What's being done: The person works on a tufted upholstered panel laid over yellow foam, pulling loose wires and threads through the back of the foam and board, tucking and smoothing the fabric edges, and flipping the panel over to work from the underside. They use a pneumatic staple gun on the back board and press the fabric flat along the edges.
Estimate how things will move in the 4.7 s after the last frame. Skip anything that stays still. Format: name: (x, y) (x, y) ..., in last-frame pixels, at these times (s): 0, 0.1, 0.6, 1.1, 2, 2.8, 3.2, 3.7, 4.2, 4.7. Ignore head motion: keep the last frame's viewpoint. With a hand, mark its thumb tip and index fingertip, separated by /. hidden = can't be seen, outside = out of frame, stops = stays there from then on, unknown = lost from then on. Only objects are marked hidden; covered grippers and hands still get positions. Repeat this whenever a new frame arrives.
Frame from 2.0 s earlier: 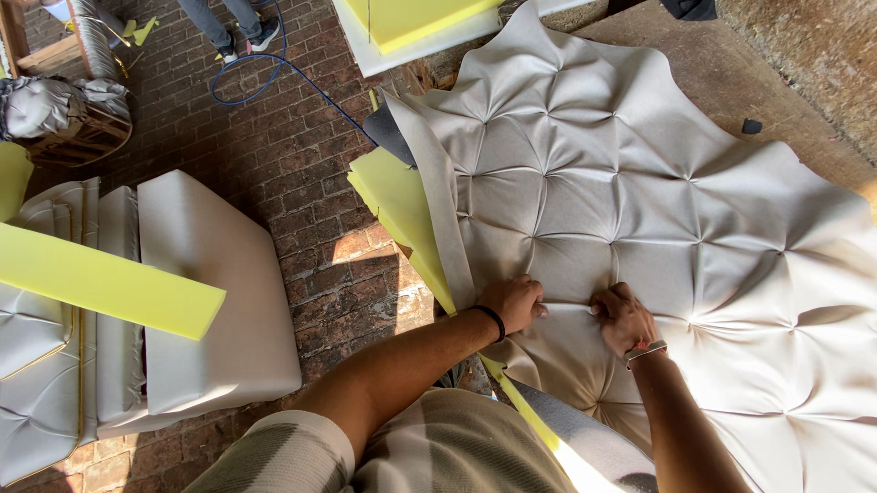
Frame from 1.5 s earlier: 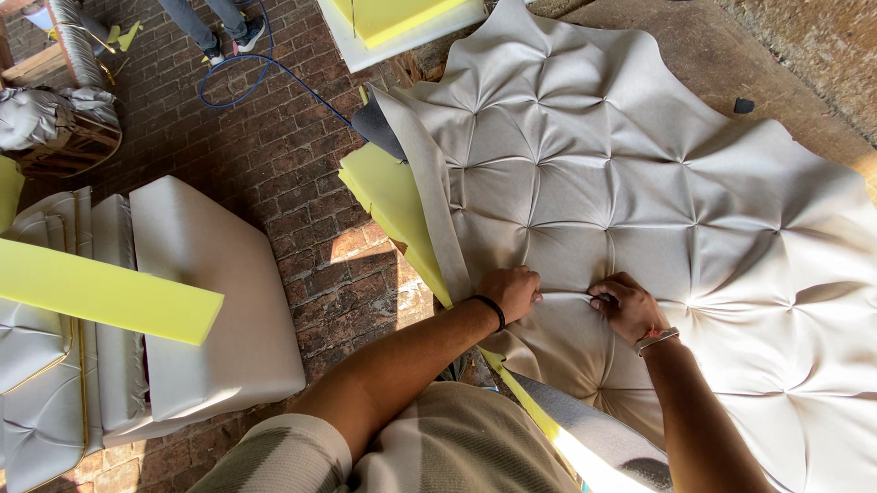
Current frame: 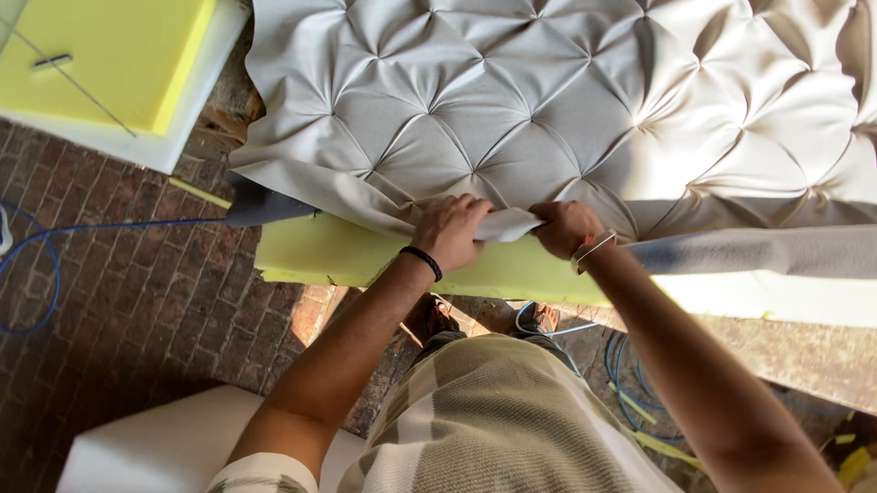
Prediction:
tufted grey upholstered panel with foam and board: (589, 123) (588, 137) (581, 158) (590, 133) (612, 1) (617, 24) outside outside outside outside
blue pneumatic staple gun: hidden hidden hidden hidden (628, 249) (628, 249) (609, 209) outside outside outside
dark tufting thread: hidden hidden hidden hidden (554, 145) (553, 84) outside outside outside outside
left hand: (480, 233)/(486, 211) (467, 220)/(477, 207) (470, 308)/(472, 262) (436, 268)/(467, 235) (546, 205)/(529, 214) outside/(569, 41) outside outside outside outside
right hand: (528, 225)/(523, 217) (534, 230)/(531, 215) (540, 260)/(524, 247) (536, 274)/(524, 222) (601, 102)/(576, 11) (609, 107)/(657, 49) (579, 222)/(619, 194) (553, 18)/outside outside (555, 12)/outside

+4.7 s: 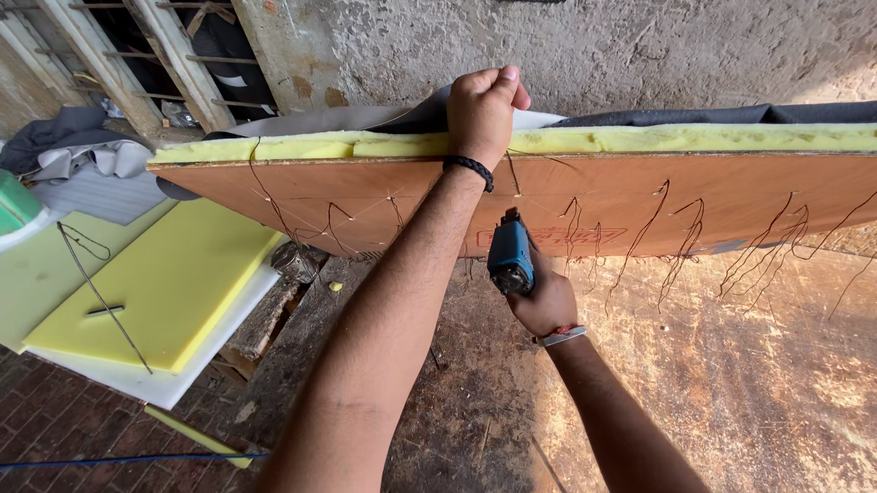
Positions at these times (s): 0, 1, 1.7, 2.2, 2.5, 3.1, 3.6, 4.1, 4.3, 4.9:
tufted grey upholstered panel with foam and board: (534, 185) (548, 365) (515, 375) (516, 374) (507, 379) (511, 384) (518, 388) (529, 396) (521, 391) (508, 391)
left hand: (514, 65)/(523, 98) outside (389, 446)/(404, 435) (389, 479)/(388, 474) outside/(388, 492) (396, 415)/(402, 413) (431, 426)/(429, 422) (477, 412)/(469, 408) (453, 400)/(454, 403) outside/(366, 492)
right hand: (512, 293)/(529, 242) outside/(573, 472) (407, 478)/(415, 417) (443, 469)/(423, 447) (441, 471)/(424, 462) (442, 474)/(422, 466) (434, 491)/(429, 489) outside/(425, 489) (436, 466)/(430, 467) (449, 476)/(435, 463)

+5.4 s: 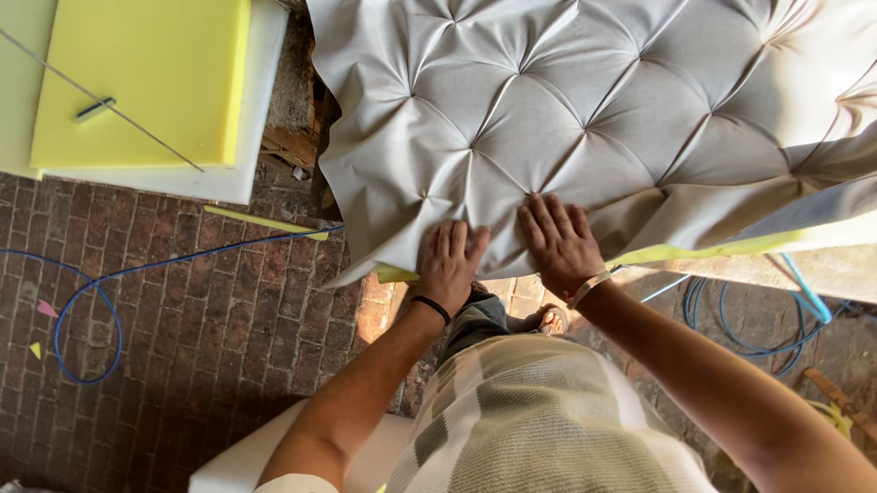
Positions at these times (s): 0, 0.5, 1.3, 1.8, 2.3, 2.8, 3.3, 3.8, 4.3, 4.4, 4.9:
tufted grey upholstered panel with foam and board: (637, 110) (698, 25) outside outside outside outside outside outside outside outside (672, 49)
blue pneumatic staple gun: hidden hidden (705, 164) (705, 164) (654, 134) outside outside outside (564, 100) (568, 124) hidden
dark tufting thread: hidden hidden (549, 44) outside outside outside outside outside outside hidden hidden
left hand: (464, 260)/(484, 227) (527, 223)/(505, 183) (591, 128)/(565, 143) outside outside unknown
right hand: (539, 241)/(525, 198) (568, 188)/(528, 99) (609, 18)/outside (606, 29)/outside (620, 185)/(660, 126) (564, 31)/(577, 6) outside outside (549, 125)/(553, 84) (555, 155)/(553, 120) (642, 248)/(614, 219)

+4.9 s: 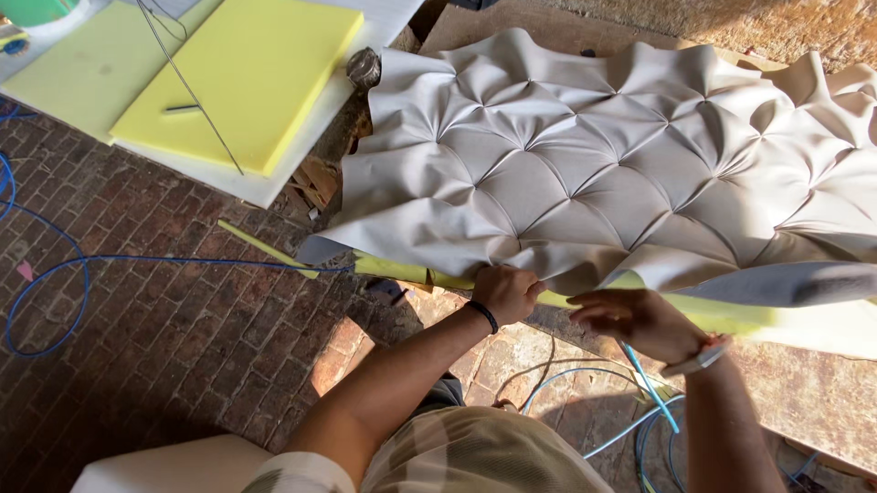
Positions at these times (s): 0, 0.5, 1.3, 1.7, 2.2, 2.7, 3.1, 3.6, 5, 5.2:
tufted grey upholstered panel with foam and board: (630, 185) (608, 197) (569, 218) (569, 232) (576, 232) (594, 226) (591, 221) (592, 221) (571, 244) (572, 243)
left hand: (545, 286)/(530, 291) (387, 287)/(408, 256) (421, 271)/(412, 270) (398, 295)/(398, 290) (458, 278)/(444, 270) (454, 257)/(446, 255) (443, 266)/(440, 263) (444, 270)/(439, 265) (416, 256)/(429, 239) (395, 294)/(396, 290)
right hand: (588, 327)/(571, 300) (484, 310)/(488, 275) (459, 287)/(448, 250) (446, 306)/(431, 289) (430, 334)/(419, 301) (479, 244)/(477, 233) (473, 240)/(473, 231) (476, 243)/(474, 233) (451, 272)/(460, 278) (456, 299)/(451, 287)

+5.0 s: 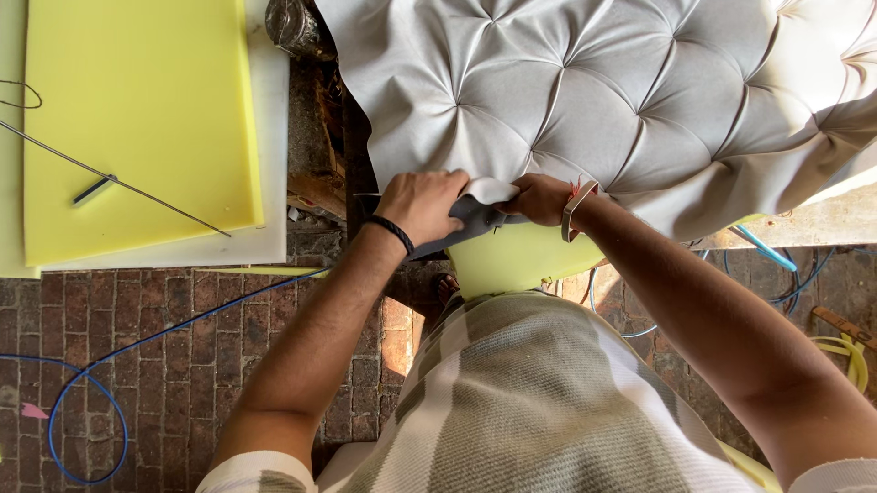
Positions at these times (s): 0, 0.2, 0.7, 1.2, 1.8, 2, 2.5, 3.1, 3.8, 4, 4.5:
tufted grey upholstered panel with foam and board: (637, 116) (634, 114) (623, 119) (651, 63) outside outside outside outside outside outside outside
blue pneumatic staple gun: hidden hidden hidden hidden (639, 137) (639, 137) (639, 137) (639, 137) (571, 94) (531, 16) outside
light blue air hose: (765, 249) (765, 249) (765, 249) (765, 249) (765, 249) (765, 249) (765, 249) (765, 249) (627, 187) (605, 177) hidden
dark tufting thread: hidden hidden hidden hidden hidden outside (494, 12) outside outside outside outside
left hand: (460, 211)/(463, 185) (450, 260)/(449, 255) (456, 312)/(451, 272) (445, 274)/(447, 225) (499, 114)/(440, 72) outside (543, 104)/(533, 123) outside/(503, 5) outside outside unknown
right hand: (498, 208)/(504, 208) (518, 235)/(503, 223) (501, 306)/(491, 238) (489, 250)/(477, 212) (554, 22)/outside outside outside outside (559, 118)/(590, 81) (520, 68)/(537, 28) outside

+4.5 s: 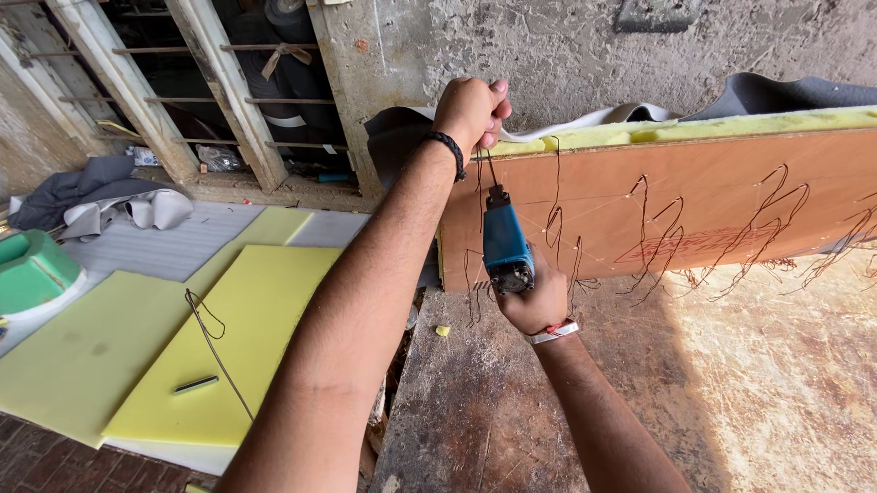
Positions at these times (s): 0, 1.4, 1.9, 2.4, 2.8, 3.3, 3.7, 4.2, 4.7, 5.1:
tufted grey upholstered panel with foam and board: (671, 185) (704, 413) (661, 423) (637, 442) (648, 432) (692, 421) (673, 422) (667, 434) (668, 414) (665, 413)
blue pneumatic staple gun: (507, 246) outside outside outside outside outside hidden hidden hidden hidden
left hand: (503, 79)/(502, 103) outside outside outside outside outside outside outside outside outside
right hand: (500, 277)/(514, 244) outside outside outside outside outside outside outside outside outside

